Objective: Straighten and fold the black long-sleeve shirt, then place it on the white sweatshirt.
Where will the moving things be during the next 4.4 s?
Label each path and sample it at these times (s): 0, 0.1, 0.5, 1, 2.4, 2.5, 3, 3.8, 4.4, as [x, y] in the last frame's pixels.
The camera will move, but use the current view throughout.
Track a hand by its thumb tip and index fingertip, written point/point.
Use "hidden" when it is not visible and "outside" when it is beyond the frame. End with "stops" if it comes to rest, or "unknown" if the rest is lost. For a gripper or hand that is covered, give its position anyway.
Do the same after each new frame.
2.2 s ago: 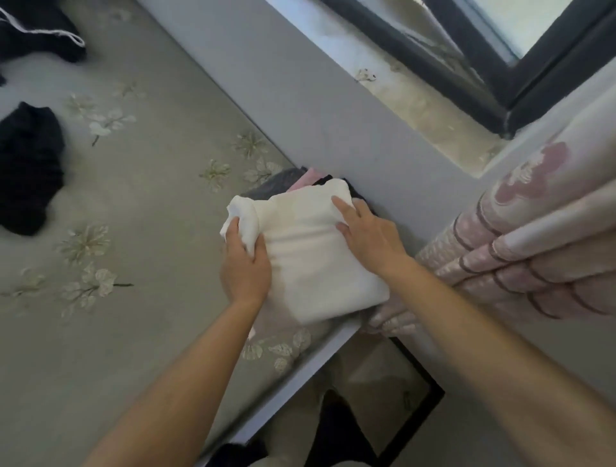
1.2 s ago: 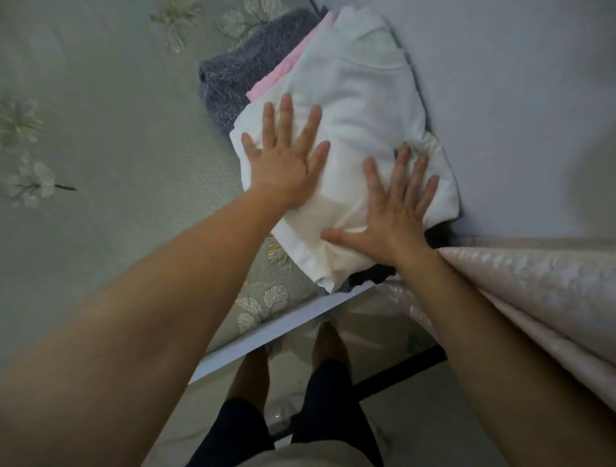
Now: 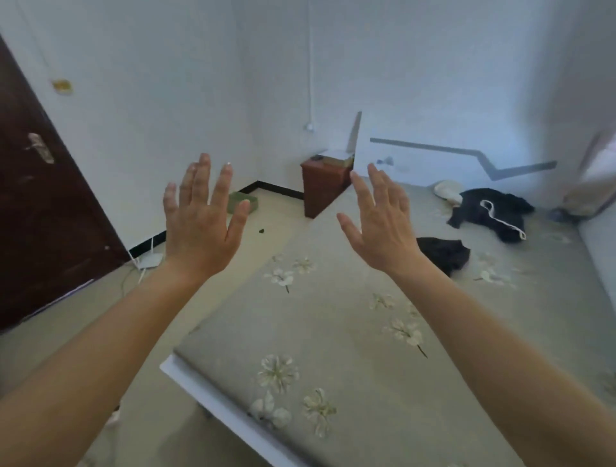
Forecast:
black long-sleeve shirt: [442, 254] [442, 254] [442, 254] [442, 254] [442, 254] [442, 254] [442, 254] [442, 254] [424, 260]
left hand: [241, 203]/[223, 170] [180, 193]/[161, 161] [74, 191]/[57, 169] outside [250, 128]/[256, 119] [265, 132]/[273, 123] [326, 149]/[337, 144] [379, 211]/[390, 212] [382, 230]/[392, 232]
right hand: [340, 214]/[357, 173] [287, 195]/[300, 157] [165, 189]/[174, 161] [52, 178]/[56, 159] [270, 148]/[281, 140] [283, 152]/[294, 144] [327, 172]/[338, 169] [375, 226]/[384, 230] [397, 240]/[404, 244]

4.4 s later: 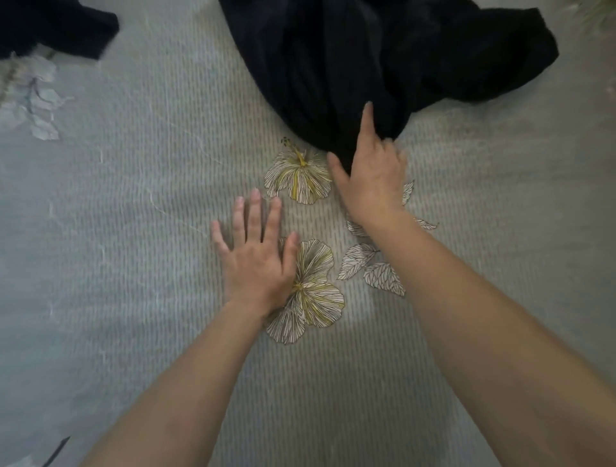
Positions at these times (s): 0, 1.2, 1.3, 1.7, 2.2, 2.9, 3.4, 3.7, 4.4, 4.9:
black long-sleeve shirt: [361, 60] [332, 295] [334, 310] [357, 357] [358, 394] [395, 460] hidden hidden hidden hidden
left hand: [290, 232]/[272, 197] [302, 360]/[252, 307] [312, 387]/[293, 336] outside [190, 464]/[138, 437] outside unknown
right hand: [334, 149]/[375, 102] outside/[359, 363] outside/[364, 402] outside/[465, 428] outside outside unknown

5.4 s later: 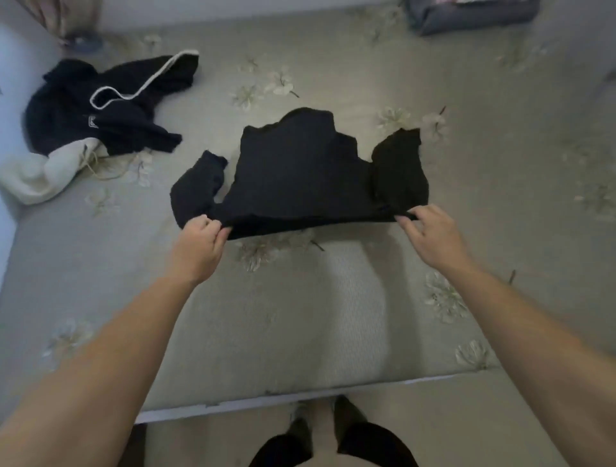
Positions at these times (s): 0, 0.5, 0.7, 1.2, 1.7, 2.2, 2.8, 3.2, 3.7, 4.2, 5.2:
black long-sleeve shirt: [296, 178] [295, 252] [295, 258] [292, 255] [296, 234] [305, 247] [299, 243] [292, 249] [295, 252] [295, 251] [293, 244]
left hand: [222, 229]/[214, 242] [250, 334]/[246, 328] [265, 308]/[257, 299] [275, 329]/[263, 305] [361, 265]/[352, 244] [368, 273]/[354, 253] [304, 269]/[301, 266] [220, 273]/[236, 281] [259, 255]/[250, 247] [276, 271]/[270, 255] [161, 279]/[161, 280]
right hand: [401, 219]/[407, 219] [366, 335]/[369, 321] [355, 305]/[359, 289] [342, 318]/[354, 300] [405, 224]/[416, 221] [413, 221]/[412, 222] [410, 202]/[420, 188] [286, 308]/[281, 286] [294, 309]/[301, 277] [295, 309]/[302, 279] [234, 304]/[236, 276]

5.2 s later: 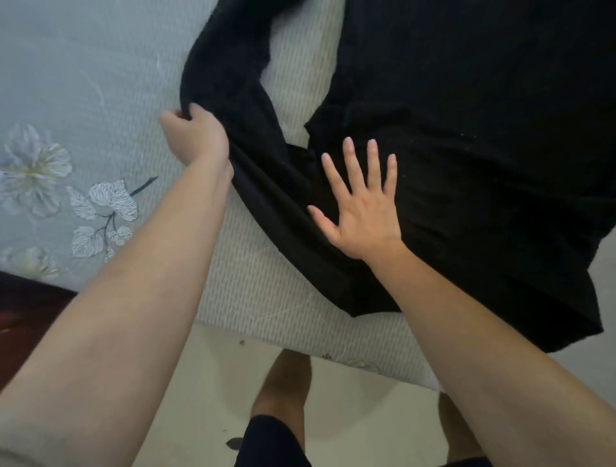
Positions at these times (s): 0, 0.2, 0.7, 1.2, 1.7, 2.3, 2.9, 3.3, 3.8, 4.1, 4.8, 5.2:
black long-sleeve shirt: [462, 130] [456, 125] [467, 120] [499, 121] [487, 138] [474, 132] [479, 137] [479, 135] [479, 134] [483, 139] [467, 226] [498, 293]
left hand: [191, 108]/[191, 112] [195, 111]/[185, 113] [181, 30]/[187, 30] [491, 208]/[504, 113] [377, 227]/[345, 189] [379, 225]/[343, 189] [463, 192]/[452, 147] [471, 199]/[447, 151] [472, 204]/[450, 153] [401, 333]/[432, 262] [351, 365]/[380, 321] [371, 426]/[381, 411]
right hand: [314, 206]/[331, 156] [306, 219]/[307, 169] [302, 221]/[299, 179] [565, 133]/[507, 140] [484, 114]/[459, 131] [547, 133]/[549, 146] [537, 86]/[564, 63] outside [522, 192]/[586, 143] [467, 362]/[467, 273] [513, 380]/[477, 324] [591, 447]/[536, 405]

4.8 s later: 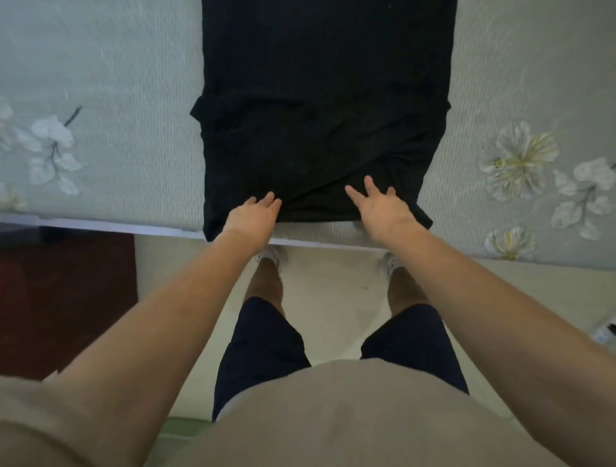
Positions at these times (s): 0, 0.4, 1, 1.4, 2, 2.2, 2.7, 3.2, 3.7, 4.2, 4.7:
black long-sleeve shirt: [322, 101] [329, 136] [336, 98] [328, 96] [327, 97] [327, 97] [327, 93] [327, 89] [249, 81] [259, 89] [266, 93]
left hand: [255, 226]/[277, 195] [251, 244]/[268, 242] [267, 8]/outside [285, 70]/[265, 35] [284, 73]/[263, 37] [291, 74]/[275, 37] [375, 138]/[355, 99] [377, 156]/[382, 136] [220, 168]/[224, 166] [223, 81]/[205, 59] [239, 108]/[219, 82]
right hand: [378, 218]/[351, 184] [393, 225]/[371, 217] [432, 16]/[447, 10] [361, 93]/[377, 53] [364, 89]/[381, 54] [374, 83]/[390, 52] [408, 92]/[441, 91] [402, 55]/[410, 46] [175, 75]/[206, 44] [288, 119]/[319, 87] [301, 116]/[326, 109]

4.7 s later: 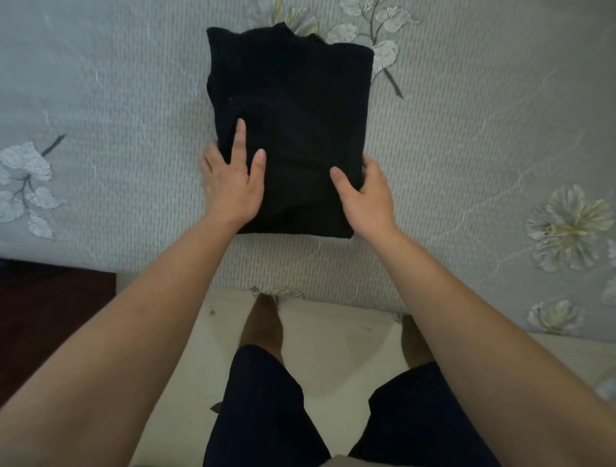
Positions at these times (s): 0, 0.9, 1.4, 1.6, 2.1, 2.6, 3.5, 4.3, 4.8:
black long-sleeve shirt: [292, 135] [357, 195] hidden hidden hidden hidden hidden hidden hidden
left hand: [260, 152]/[238, 121] [337, 183]/[337, 142] unknown
right hand: [334, 166]/[359, 156] [389, 204]/[402, 162] unknown

